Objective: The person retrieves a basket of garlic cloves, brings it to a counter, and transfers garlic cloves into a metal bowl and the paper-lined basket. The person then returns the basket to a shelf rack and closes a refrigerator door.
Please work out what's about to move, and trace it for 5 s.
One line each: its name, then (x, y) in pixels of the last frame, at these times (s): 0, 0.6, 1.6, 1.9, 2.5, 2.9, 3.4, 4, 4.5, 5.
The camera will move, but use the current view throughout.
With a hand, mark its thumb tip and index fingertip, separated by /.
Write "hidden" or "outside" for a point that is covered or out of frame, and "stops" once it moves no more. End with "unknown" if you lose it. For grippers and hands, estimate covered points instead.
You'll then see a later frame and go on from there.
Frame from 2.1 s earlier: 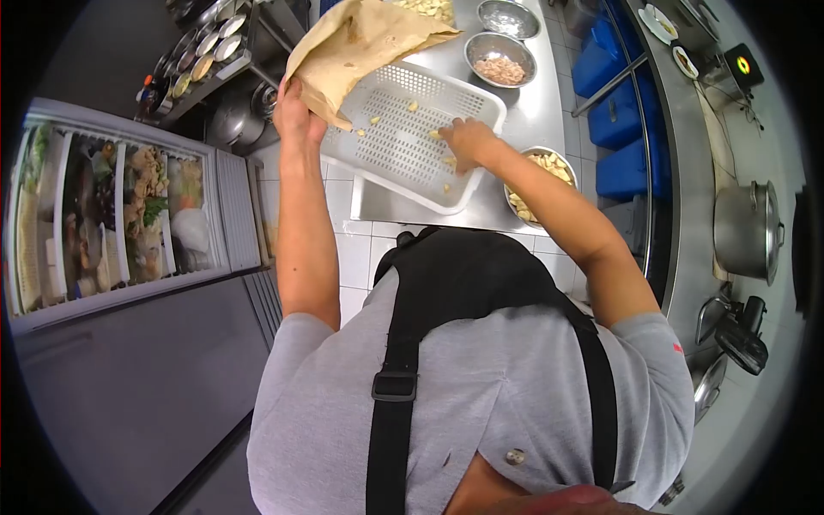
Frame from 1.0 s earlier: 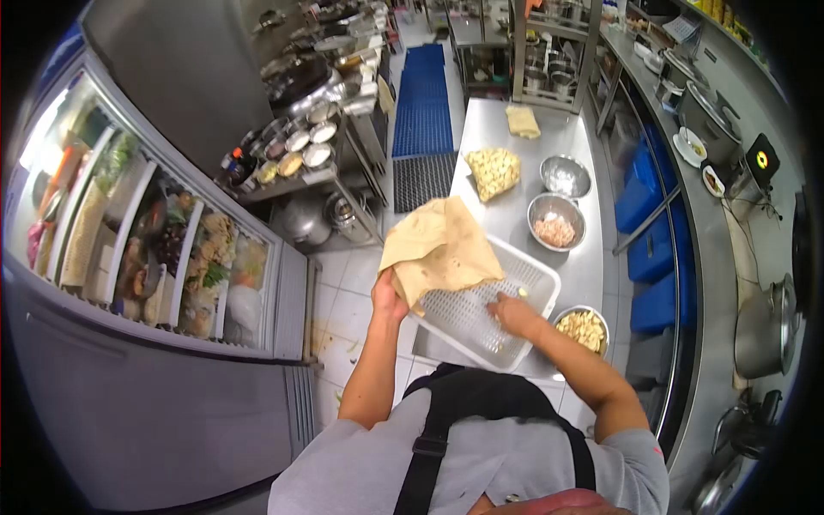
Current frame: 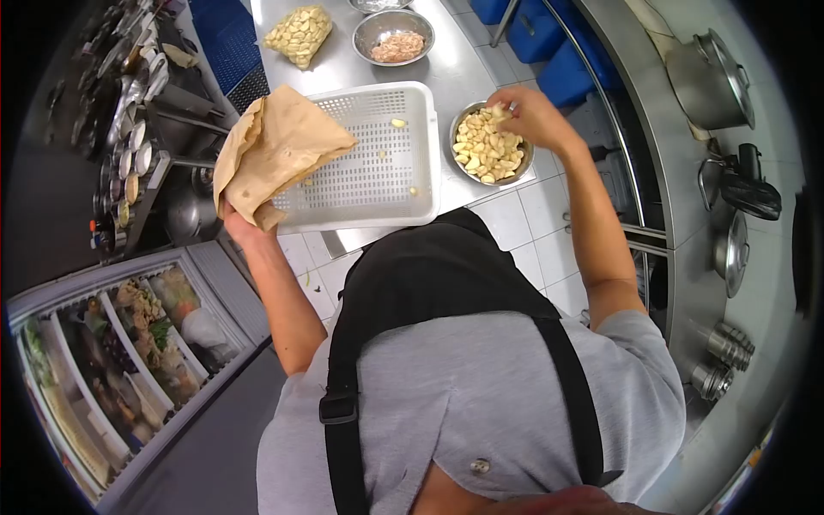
brown paper sheet: (277, 148) (265, 154) (235, 164) (236, 175) (254, 174) (257, 172) (268, 167) (253, 170) (252, 165) (254, 144)
left hand: (226, 186)/(232, 165) (215, 194)/(221, 172) (192, 200)/(201, 169) (202, 209)/(207, 182) (220, 205)/(224, 181) (220, 203)/(227, 180) (226, 198)/(236, 175) (207, 201)/(217, 177) (207, 190)/(219, 164) (193, 171)/(210, 132)
right hand: (504, 128)/(492, 107) (489, 154)/(482, 123) (346, 130)/(339, 126) (308, 170)/(300, 166) (372, 155)/(368, 147) (342, 172)/(336, 168) (406, 181)/(409, 181) (503, 152)/(497, 142) (489, 152)/(480, 138) (409, 181)/(402, 181)

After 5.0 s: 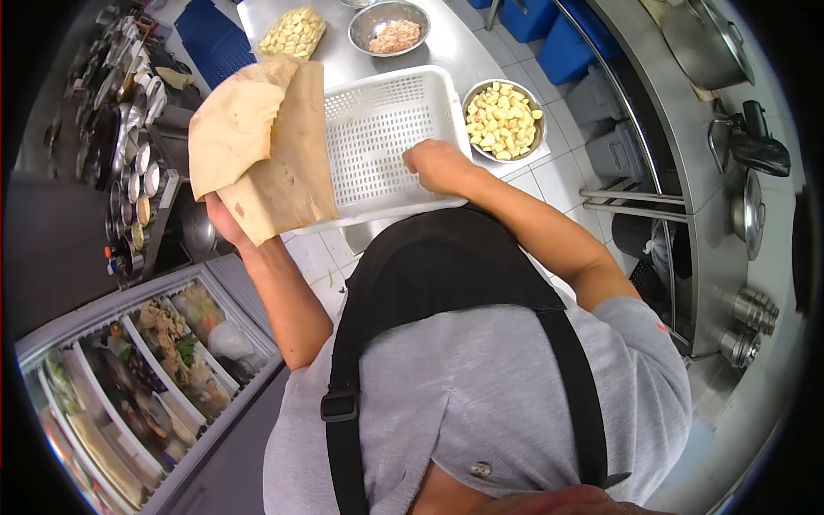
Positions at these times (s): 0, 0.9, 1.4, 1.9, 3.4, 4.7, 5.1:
brown paper sheet: (264, 144) (337, 147) (335, 114) (323, 148) (332, 150) (335, 153) (336, 155)
left hand: (204, 178)/(217, 137) (267, 144)/(279, 126) (271, 152)/(280, 144) (273, 165)/(269, 167) (290, 174)/(277, 167) (268, 176)/(277, 175) (269, 177)/(274, 178)
right hand: (425, 167)/(418, 168) (369, 72)/(357, 64) (389, 38)/(382, 46) (368, 137)/(364, 132) (398, 129)/(400, 126) (513, 115)/(508, 106) (519, 110)/(515, 104)

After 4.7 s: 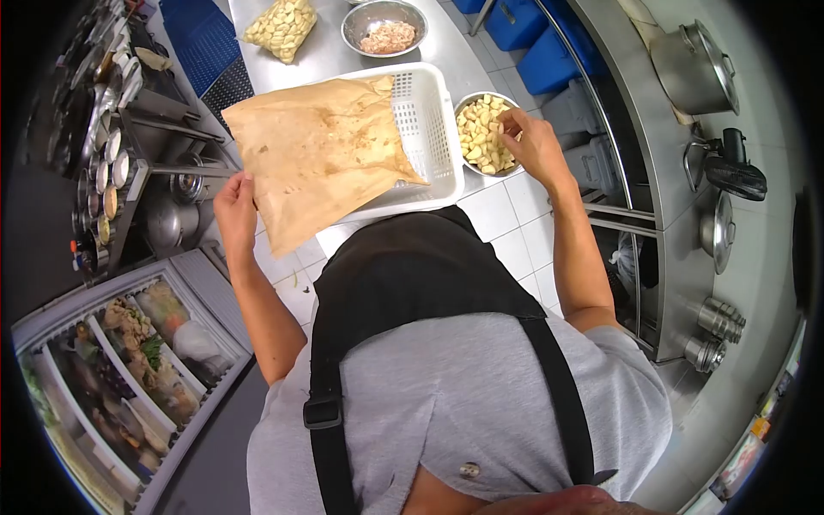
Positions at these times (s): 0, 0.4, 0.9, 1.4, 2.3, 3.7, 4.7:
brown paper sheet: (319, 154) (322, 157) (299, 158) (309, 158) (319, 105) (357, 135) (359, 135)
left hand: (247, 175)/(256, 175) (249, 177)/(253, 178) (240, 174)/(227, 151) (256, 199)/(257, 181) (231, 131)/(224, 123) (340, 195)/(342, 148) (314, 186)/(325, 181)
right hand: (508, 132)/(503, 122) (514, 127)/(510, 121) (380, 195)/(370, 178) (327, 146)/(328, 145) (484, 136)/(480, 106) (412, 185)/(412, 173) (402, 199)/(419, 195)

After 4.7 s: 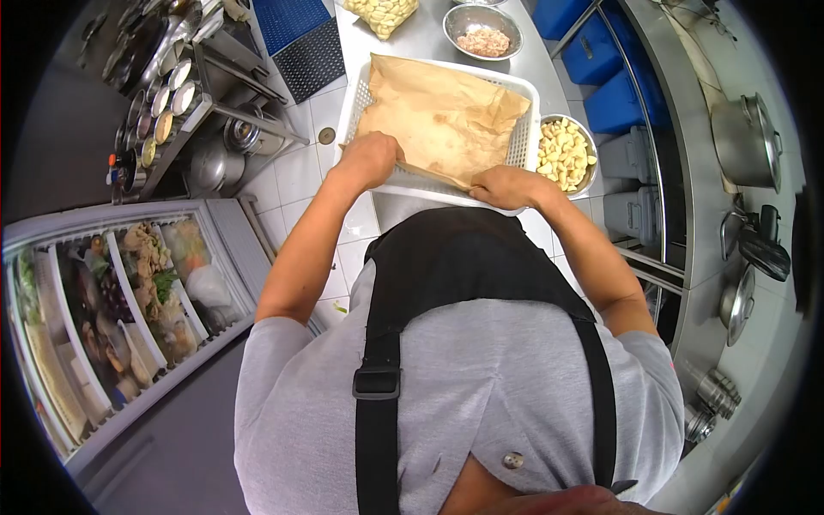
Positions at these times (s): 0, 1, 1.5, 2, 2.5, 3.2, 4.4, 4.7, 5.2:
brown paper sheet: (440, 124) (435, 133) (425, 139) (438, 126) stops
clear plastic garlic bag: (382, 13) (382, 13) (382, 13) (382, 13) (379, 6) (424, 66) (436, 115) (430, 89) (433, 113)
left hand: (389, 159)/(399, 157) (394, 168)/(394, 171) (377, 192)/(377, 187) (419, 147)/(413, 114) (327, 181)/(321, 169) (434, 75)/(408, 46) (417, 131)/(415, 104) (399, 105)/(410, 76) (425, 119)/(420, 95)
right hand: (472, 192)/(486, 194) (492, 159)/(489, 149) (476, 171)/(467, 148) (441, 83)/(438, 52) (369, 9)/outside (436, 89)/(446, 40) (478, 112)/(466, 88) (482, 97)/(464, 77) (452, 103)/(453, 91)

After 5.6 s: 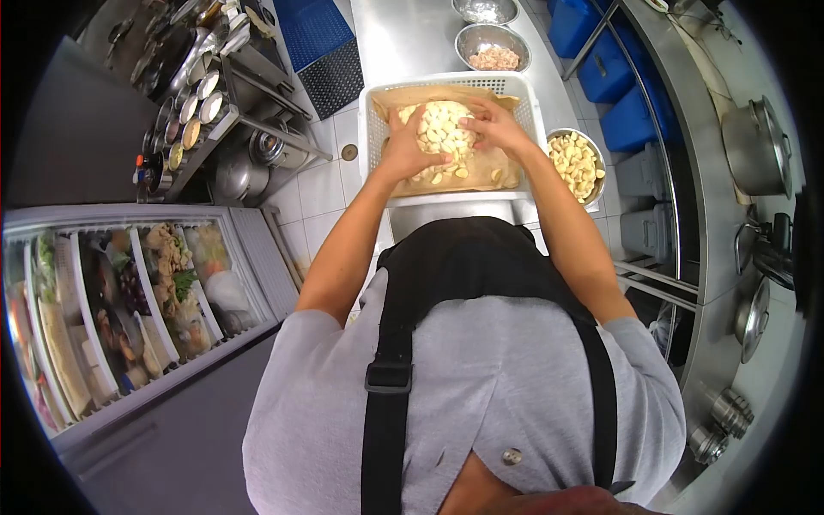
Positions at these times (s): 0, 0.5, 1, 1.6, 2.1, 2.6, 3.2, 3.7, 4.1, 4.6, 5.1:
clear plastic garlic bag: (444, 129) (459, 117) (461, 133) (460, 136) (464, 132) (466, 130) (470, 141) (468, 130) (468, 134) (475, 145) (453, 119)
left hand: (443, 151)/(420, 110) (447, 123)/(445, 108) (440, 137)/(438, 108) (445, 125)/(440, 123) (444, 116)/(441, 102) (435, 100)/(436, 99) (449, 139)/(450, 131) (432, 129)/(423, 129) (432, 128)/(424, 125) (465, 125)/(464, 126) (418, 105)/(417, 108)
right hand: (461, 124)/(463, 117) (480, 112)/(476, 106) (494, 127)/(491, 120) (480, 126)/(484, 125) (489, 121)/(490, 120) (500, 116)/(498, 112) (483, 127)/(485, 123) (494, 112)/(494, 104) (488, 107)/(485, 103) (492, 116)/(487, 111) (475, 125)/(477, 123)

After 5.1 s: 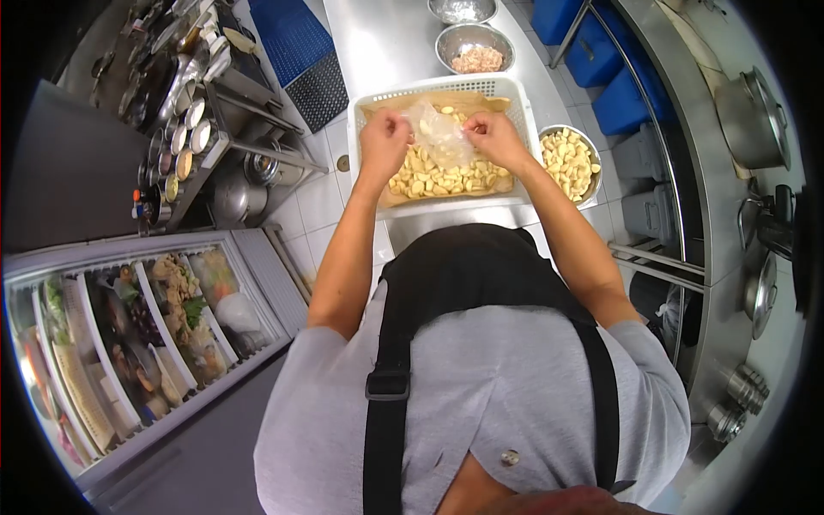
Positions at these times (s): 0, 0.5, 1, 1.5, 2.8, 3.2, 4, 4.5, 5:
clear plastic garlic bag: (439, 131) (439, 123) (455, 140) (460, 141) (449, 121) (406, 117) (425, 141) (384, 154) (347, 177)
metal bowl of garlic cloves: (568, 164) (568, 164) (568, 164) (568, 164) (568, 164) (568, 164) (588, 166) (544, 119) (452, 145)
left hand: (402, 119)/(401, 124) (419, 131)/(406, 113) (425, 142)/(421, 139) (439, 144)/(433, 138) (436, 130)/(432, 116) (402, 127)/(398, 119) (426, 140)/(430, 134) (373, 150)/(376, 141) (334, 170)/(334, 162)
right hand: (462, 134)/(465, 131) (465, 121)/(471, 119) (467, 138)/(469, 138) (472, 138)/(469, 143) (463, 103)/(465, 101) (578, 100)/(575, 87) (612, 187)/(611, 195) (585, 135)/(588, 143) (489, 151)/(490, 153)

